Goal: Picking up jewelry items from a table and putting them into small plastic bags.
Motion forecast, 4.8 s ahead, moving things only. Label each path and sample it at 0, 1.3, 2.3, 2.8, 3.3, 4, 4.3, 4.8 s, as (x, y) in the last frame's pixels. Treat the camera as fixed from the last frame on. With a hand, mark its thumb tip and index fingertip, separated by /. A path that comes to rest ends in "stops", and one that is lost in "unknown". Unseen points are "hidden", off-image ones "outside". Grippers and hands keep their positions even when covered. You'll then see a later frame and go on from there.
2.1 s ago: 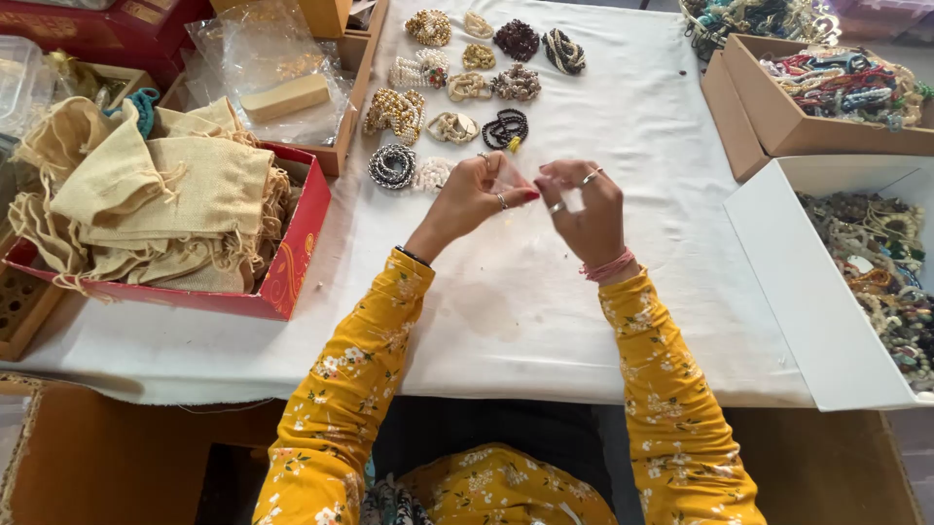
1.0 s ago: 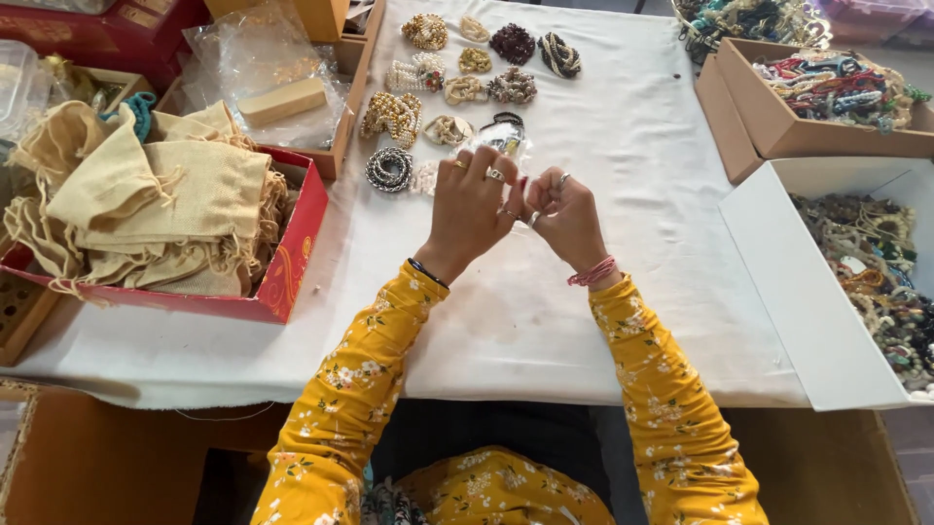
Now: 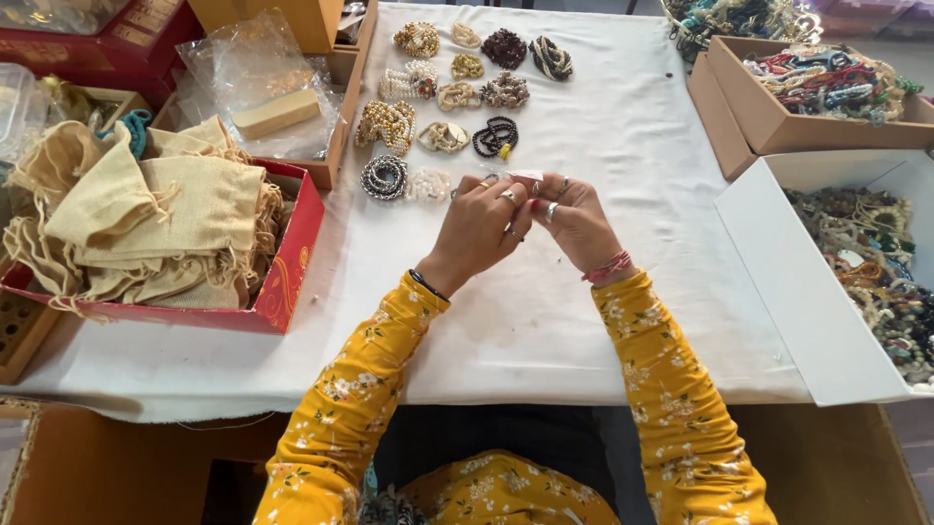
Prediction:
clear plastic bag: (522, 184) (520, 219) (529, 220) (512, 204) (487, 188) (503, 282) (499, 301) (485, 279)
black and cream bead bundle: (550, 57) (550, 57) (547, 54) (579, 130) (597, 133) (539, 200) (542, 211) (524, 241)
left hand: (530, 206)/(523, 202) (520, 248)/(549, 157) (537, 242)/(517, 186) (533, 210)/(505, 154) (503, 212)/(479, 131) (520, 221)/(526, 196) (524, 233)/(525, 201) (487, 177)/(484, 171)
right hand: (533, 205)/(517, 183) (565, 177)/(516, 179) (533, 71)/(549, 39) (585, 152)/(581, 119) (607, 159)/(605, 123) (551, 217)/(555, 186) (555, 224)/(551, 196) (551, 239)/(538, 217)

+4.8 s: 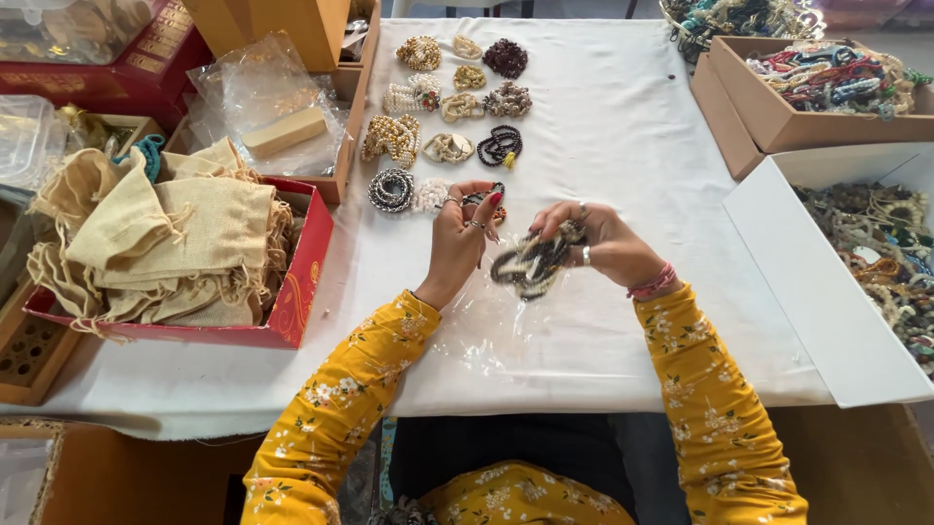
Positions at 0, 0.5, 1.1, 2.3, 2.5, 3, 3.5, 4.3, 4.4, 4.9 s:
clear plastic bag: (496, 299) (511, 290) (544, 175) (539, 207) (541, 210) (540, 215) (539, 227) (537, 210) stops
black and cream bead bundle: (534, 262) (531, 278) (545, 175) (540, 224) (542, 229) (542, 233) (541, 240) (538, 232) stops
left hand: (495, 197)/(491, 191) (508, 206)/(497, 194) (536, 202)/(524, 164) (514, 195)/(529, 199) (523, 203)/(536, 199) (519, 198)/(535, 189) (526, 211)/(539, 207) (510, 223)/(528, 205) (526, 208)/(530, 194) (507, 196)/(535, 198)
right hand: (561, 258)/(547, 236) (545, 268)/(530, 251) (583, 166)/(609, 128) (569, 199)/(554, 189) (582, 206)/(563, 198) (570, 195)/(554, 200) (570, 189)/(556, 182) (550, 216)/(548, 207) (557, 207)/(550, 198) (588, 185)/(565, 187)

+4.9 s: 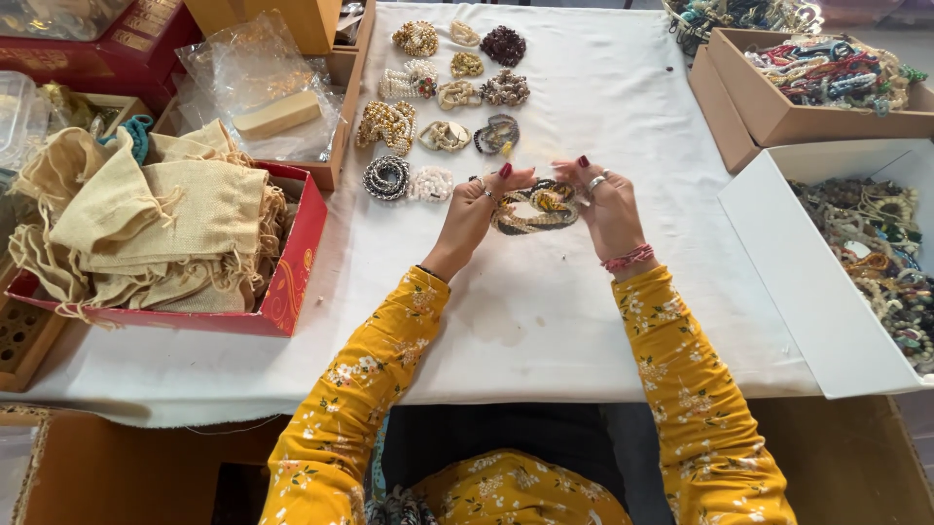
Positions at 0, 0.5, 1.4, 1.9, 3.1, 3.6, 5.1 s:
clear plastic bag: (536, 190) (532, 193) (538, 215) (537, 216) (582, 159) (587, 158) (580, 113)
black and cream bead bundle: (536, 207) (529, 211) (538, 221) (538, 219) (583, 161) (587, 159) (576, 117)
left hand: (503, 174)/(530, 177) (501, 171)/(510, 167) (507, 200)/(508, 203) (516, 234)/(499, 221) (523, 229)/(498, 229) (525, 228)/(499, 227) (535, 236)/(508, 233)
right hand: (584, 163)/(561, 166) (580, 164)/(572, 165) (575, 200)/(556, 197) (564, 217)/(562, 207) (585, 184)/(596, 157) (564, 201)/(607, 195) (583, 154)/(577, 112)

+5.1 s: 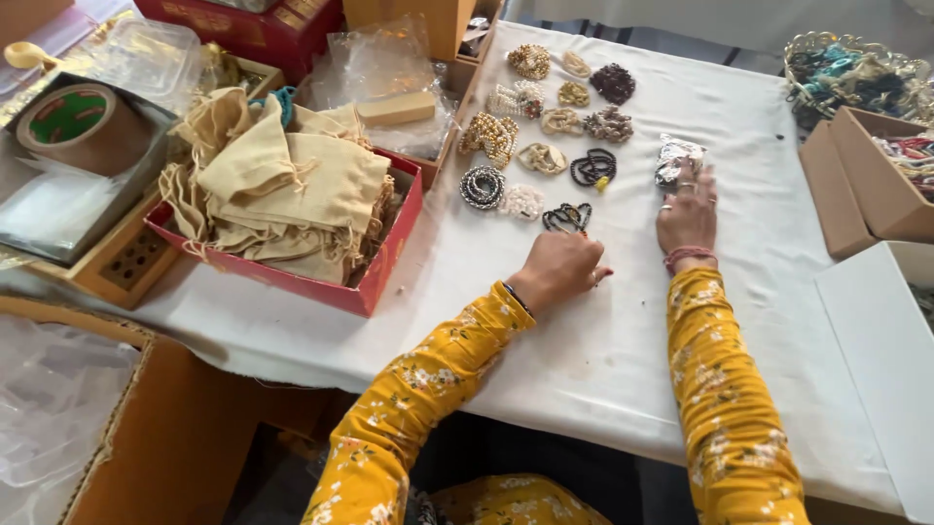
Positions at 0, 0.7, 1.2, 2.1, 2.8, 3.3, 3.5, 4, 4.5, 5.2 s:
clear plastic bag: (679, 163) (695, 152) stops
black and cream bead bundle: (677, 168) (703, 157) stops
clear plastic bag: hidden hidden (553, 104) (603, 213) (641, 222) (620, 238) (624, 225) (593, 246) (631, 297) (611, 255)
brown and white bead bundle: (609, 125) (609, 125) (609, 125) (609, 125) (609, 125) (609, 125) (609, 125) (673, 95) (701, 209) (689, 210)
left hand: (610, 274)/(583, 264) (405, 89)/(400, 87) (568, 122)/(541, 118) (654, 244)/(623, 244) (610, 286)/(656, 183) (618, 276)/(623, 185) (623, 283)/(632, 194) (647, 318)/(626, 237) (676, 321)/(617, 268) (621, 220)/(614, 220)
right hand: (671, 204)/(675, 162) (661, 218)/(683, 200) (641, 206)/(660, 183) (604, 247)/(600, 222) (608, 267)/(616, 209) (686, 155)/(675, 142) (632, 121)/(641, 95) (664, 102)/(664, 83) (721, 209)/(698, 189) (696, 210)/(680, 189)

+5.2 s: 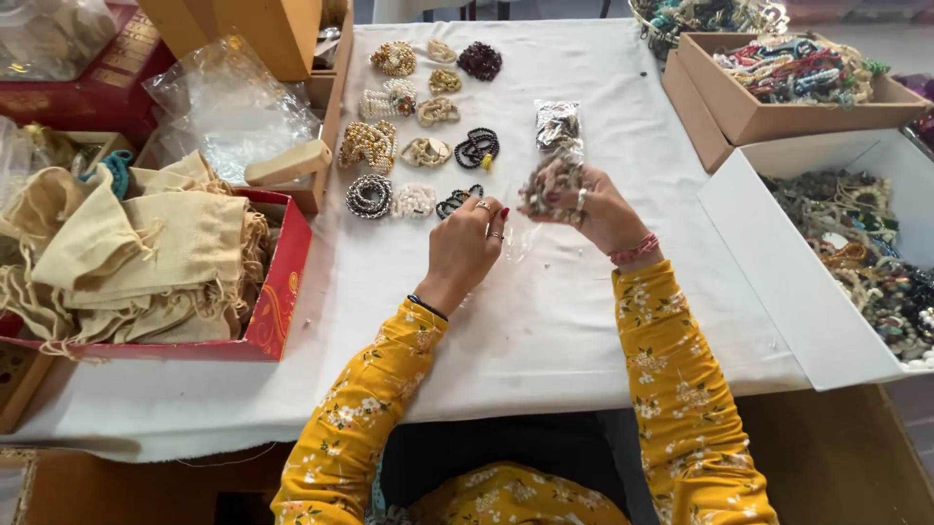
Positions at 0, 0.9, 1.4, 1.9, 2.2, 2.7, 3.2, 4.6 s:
clear plastic bag: (504, 248) (487, 232) (489, 229) (491, 231) (497, 242) (495, 263) (479, 253) (527, 276)
brown and white bead bundle: (553, 191) (535, 212) (541, 217) (544, 211) (533, 217) (528, 217) (529, 211) (539, 235)
left hand: (502, 213)/(498, 215) (541, 241)/(494, 209) (518, 252)/(499, 223) (477, 225)/(486, 202) (495, 228)/(497, 212) (496, 233)/(496, 232) (506, 217)/(502, 208) (522, 235)/(532, 249)
right hand: (558, 189)/(542, 173) (540, 205)/(514, 200) (555, 192)/(532, 191) (557, 190)/(538, 188) (542, 200)/(532, 182) (537, 210)/(523, 187) (539, 209)/(522, 191) (561, 227)/(533, 207)

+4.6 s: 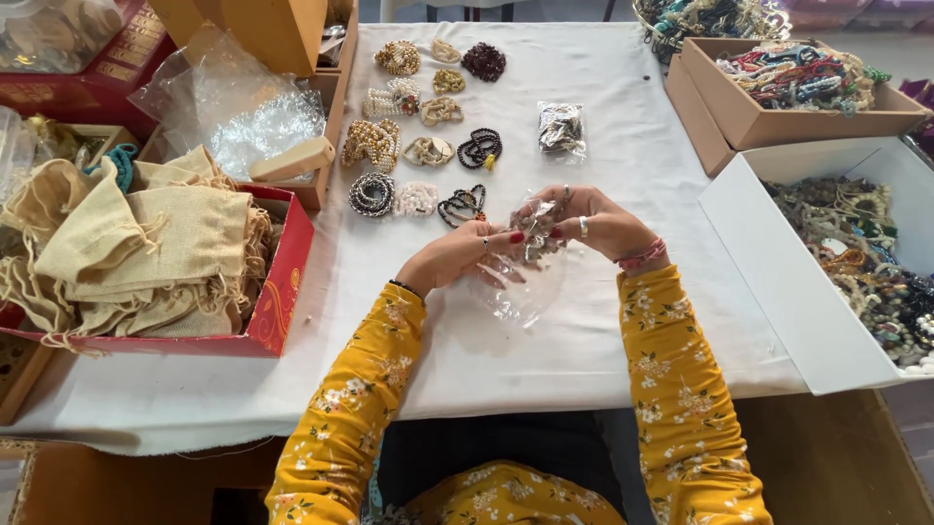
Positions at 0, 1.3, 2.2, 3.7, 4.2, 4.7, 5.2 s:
clear plastic bag: (522, 274) (519, 217) (551, 198) (509, 218) (519, 221) (534, 205) (553, 196)
brown and white bead bundle: (534, 233) (516, 226) (545, 206) (508, 234) (520, 229) (536, 216) (555, 207)
left hand: (518, 234)/(529, 248) (495, 197)/(504, 178) (498, 199)/(505, 185) (495, 204)/(499, 202) (506, 215)/(509, 208) (508, 218)/(507, 199) (506, 231)/(512, 193)
right hand: (556, 226)/(528, 206) (550, 193)/(539, 191) (578, 168)/(556, 180) (531, 210)/(519, 216) (541, 197)/(520, 210) (568, 168)/(552, 178) (596, 156)/(579, 165)

